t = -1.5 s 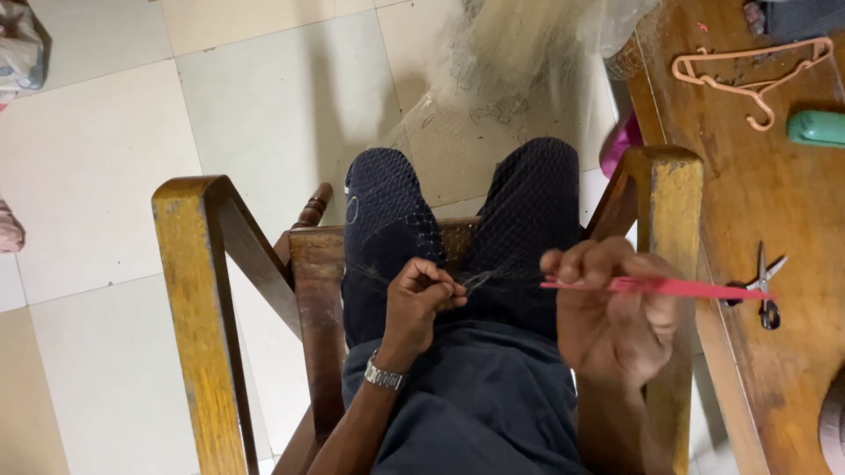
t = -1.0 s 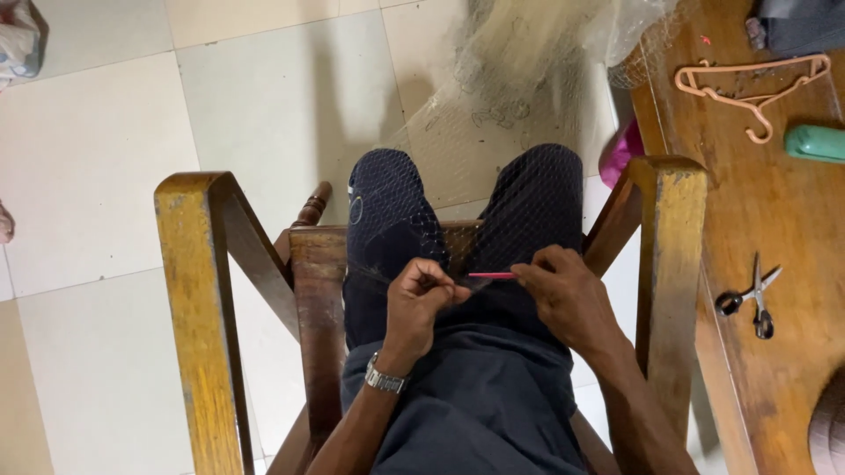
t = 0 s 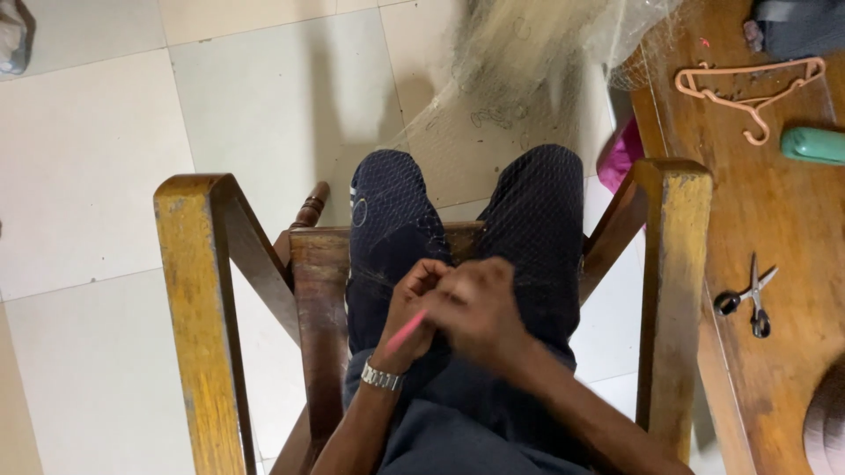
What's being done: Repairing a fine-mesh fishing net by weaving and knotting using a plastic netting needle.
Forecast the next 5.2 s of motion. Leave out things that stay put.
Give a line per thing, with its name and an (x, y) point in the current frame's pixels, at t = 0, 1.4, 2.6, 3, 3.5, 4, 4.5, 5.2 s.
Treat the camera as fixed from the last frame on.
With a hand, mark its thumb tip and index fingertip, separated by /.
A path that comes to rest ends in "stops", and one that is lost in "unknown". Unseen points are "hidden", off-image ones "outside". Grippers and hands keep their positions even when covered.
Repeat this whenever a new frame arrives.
pink plastic netting needle: (415, 323) (203, 399) (240, 452) (230, 459) (217, 456) (274, 243) (297, 143) (214, 353)
left hand: (449, 285)/(447, 275) (456, 297)/(441, 283) (445, 275)/(452, 273) (444, 292)/(439, 280) (450, 297)/(440, 280) (460, 302)/(452, 300) (456, 298)/(448, 287) (451, 278)/(453, 291)
right hand: (427, 304)/(415, 305) (238, 374)/(220, 375) (274, 399)/(258, 427) (258, 411)/(242, 436) (241, 413)/(227, 432) (305, 251)/(292, 246) (319, 154)/(309, 146) (266, 335)/(241, 333)

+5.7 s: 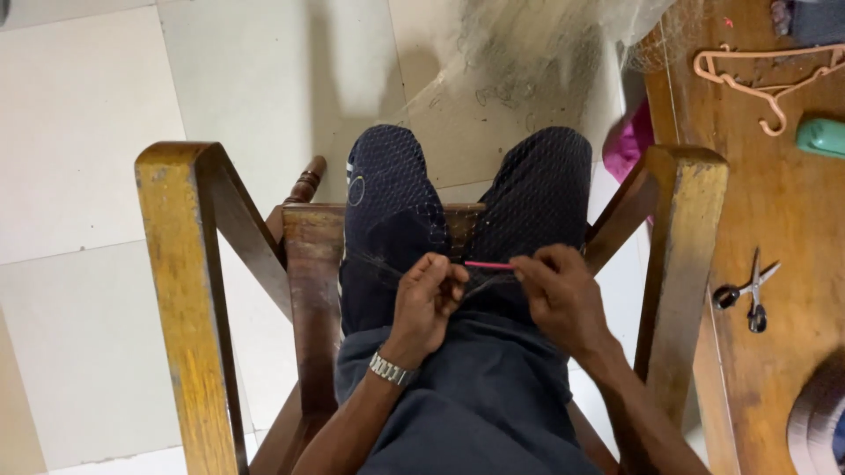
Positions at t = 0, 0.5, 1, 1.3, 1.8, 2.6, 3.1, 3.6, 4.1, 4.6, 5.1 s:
pink plastic netting needle: (504, 267) (538, 232) (504, 282) (504, 282) (463, 267) hidden hidden (362, 374) (502, 265) (456, 316) (398, 380)
left hand: (446, 259)/(447, 273) (450, 258)/(446, 277) (443, 254)/(446, 274) (445, 255)/(447, 275) (452, 262)/(456, 276) (442, 262)/(448, 275) (443, 273)/(442, 281) (469, 298)/(454, 283) (452, 284)/(445, 272) (450, 288)/(448, 273) (441, 277)/(435, 268)
right hand: (521, 271)/(516, 265) (549, 241)/(544, 235) (519, 286)/(513, 280) (518, 289)/(514, 281) (482, 277)/(478, 257) (312, 451)/(297, 453) outside (290, 460)/(275, 463) (514, 269)/(508, 268) outside outside

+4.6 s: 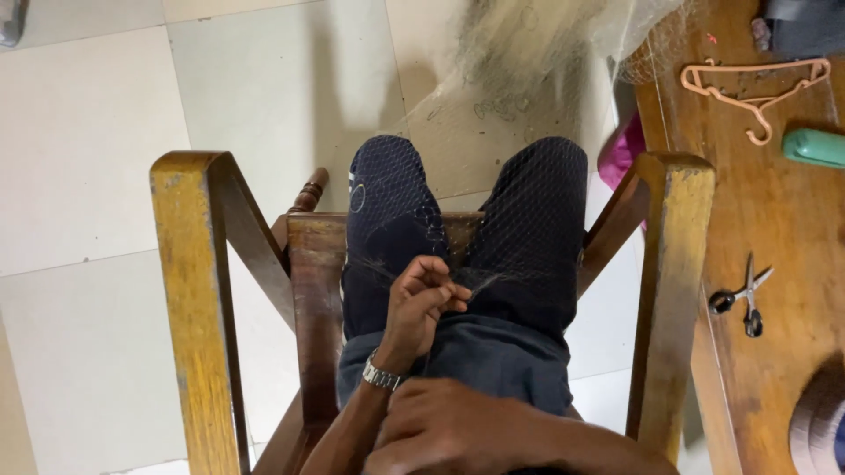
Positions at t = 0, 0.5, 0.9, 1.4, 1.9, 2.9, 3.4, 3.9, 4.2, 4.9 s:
pink plastic netting needle: (455, 312) (400, 373) (343, 435) (292, 469) (367, 207) (192, 341) (199, 400) (347, 241) (316, 261) (206, 354)
left hand: (450, 288)/(447, 273) (440, 277)/(435, 268) (454, 277)/(440, 274) (460, 287)/(448, 278) (464, 291)/(447, 286) (467, 292)/(452, 283) (465, 283)/(451, 283) (466, 302)/(448, 314) (458, 306)/(443, 318) (458, 298)/(446, 286)
right hand: (394, 472)/(370, 468) outside (366, 410)/(356, 425) (334, 470)/(290, 450) (401, 216)/(377, 211) (230, 331)/(204, 322) (242, 379)/(225, 385) (386, 229)/(361, 224) (362, 242)/(328, 244) (243, 334)/(229, 325)

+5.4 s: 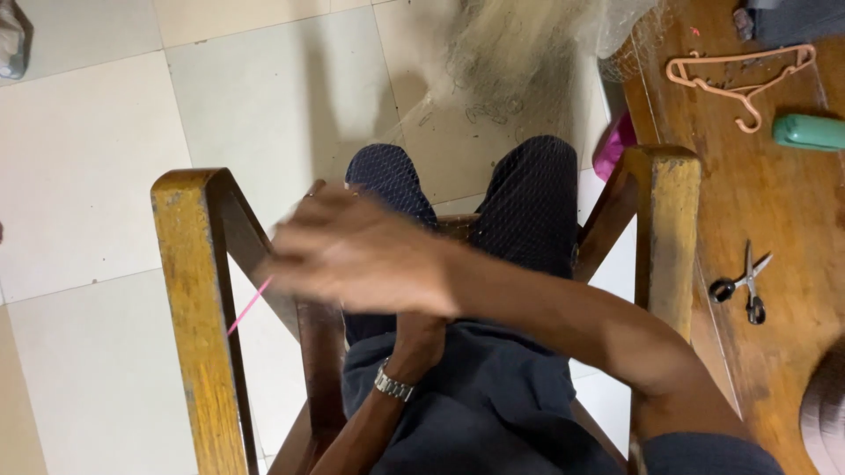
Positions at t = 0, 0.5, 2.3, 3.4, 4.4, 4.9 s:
pink plastic netting needle: (261, 289) (508, 278) (311, 445) (283, 461) (508, 275) (436, 283)
left hand: (459, 285)/(444, 282) (461, 282)/(447, 277) (466, 287)/(456, 287) (470, 304)/(453, 278) (452, 284)/(446, 271) (455, 287)/(447, 275)
right hand: (314, 267)/(283, 263) (541, 271)/(520, 273) (327, 426)/(322, 426) outside/(277, 469) (530, 265)/(518, 272) (455, 286)/(446, 275)

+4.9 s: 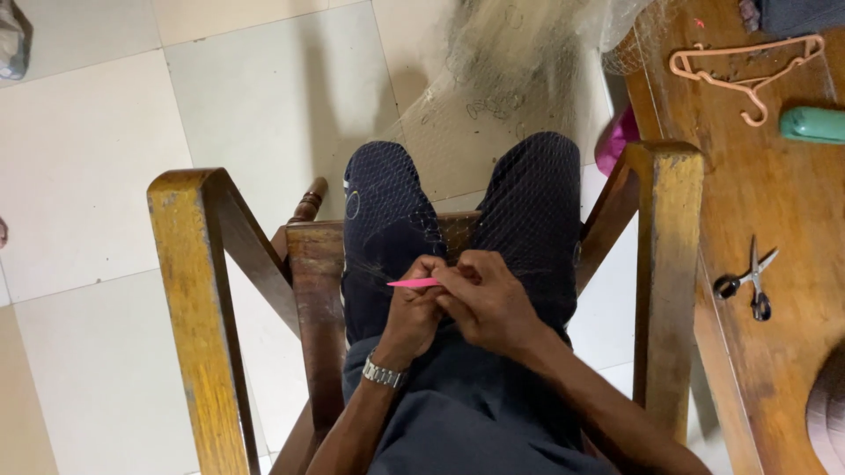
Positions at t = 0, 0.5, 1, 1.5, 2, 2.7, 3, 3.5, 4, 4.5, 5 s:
pink plastic netting needle: (428, 282) (414, 242) (630, 78) (581, 37) (617, 36) (557, 162) (567, 178) (455, 316) (498, 233) (529, 173) (478, 249)
fine-mesh fishing net: (495, 173) (500, 164) (505, 151) (497, 108) (524, 85) (484, 159) (478, 149) (481, 152) (477, 142) (483, 147) (484, 145)
left hand: (449, 286)/(441, 274) (450, 297)/(448, 282) (443, 208)/(446, 205) (403, 191)/(401, 185) (420, 234)/(407, 218) (426, 271)/(427, 276) (422, 258)/(422, 267) (424, 242)/(424, 250) (430, 242)/(432, 249) (427, 242)/(426, 250) (435, 245)/(438, 253)
right hand: (447, 286)/(438, 274) (460, 241)/(424, 248) (660, 35)/(664, 42) outside/(605, 2) (633, 2)/outside (557, 174)/(558, 163) (555, 203)/(556, 189) (467, 314)/(468, 313) (514, 236)/(508, 230) (540, 181)/(536, 173) (493, 256)/(486, 244)

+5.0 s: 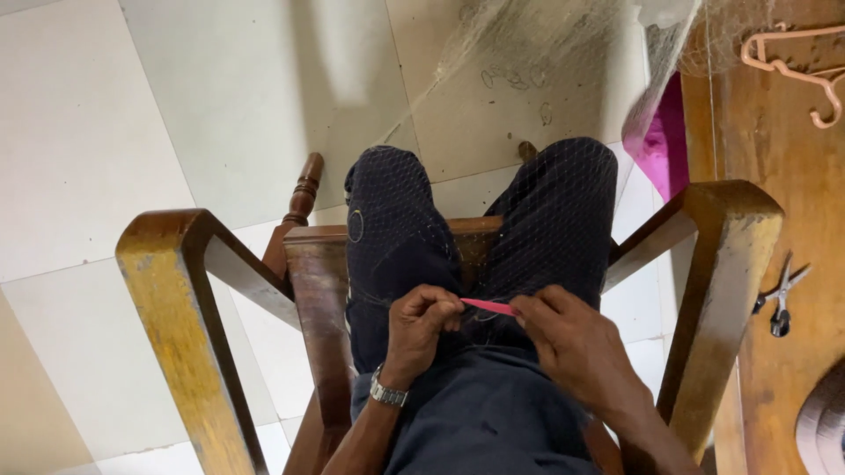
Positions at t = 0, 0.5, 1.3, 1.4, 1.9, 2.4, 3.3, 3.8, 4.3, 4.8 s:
pink plastic netting needle: (502, 309) (461, 285) (353, 156) (335, 151) (361, 102) (298, 116) (447, 200) (487, 307) (489, 303) (452, 285)
fine-mesh fishing net: (515, 182) (504, 185) (519, 186) (518, 186) (528, 184) (511, 185) (478, 162) (508, 188) stops
left hand: (453, 301)/(456, 308) (470, 321)/(474, 323) (449, 313)/(450, 322) (448, 312)/(447, 323) (442, 301)/(441, 300) (452, 296)/(456, 292) (450, 296)/(452, 293) (452, 300)/(454, 295) (454, 298)/(453, 295) (461, 299)/(462, 298)
right hand: (519, 320)/(511, 304) (466, 309)/(462, 291) (345, 168)/(352, 182) (332, 164)/(340, 178) (355, 110)/(363, 135) (304, 138)/(306, 147) (448, 242)/(445, 241) (504, 315)/(494, 302) (508, 312)/(496, 298) (485, 299)/(476, 270)

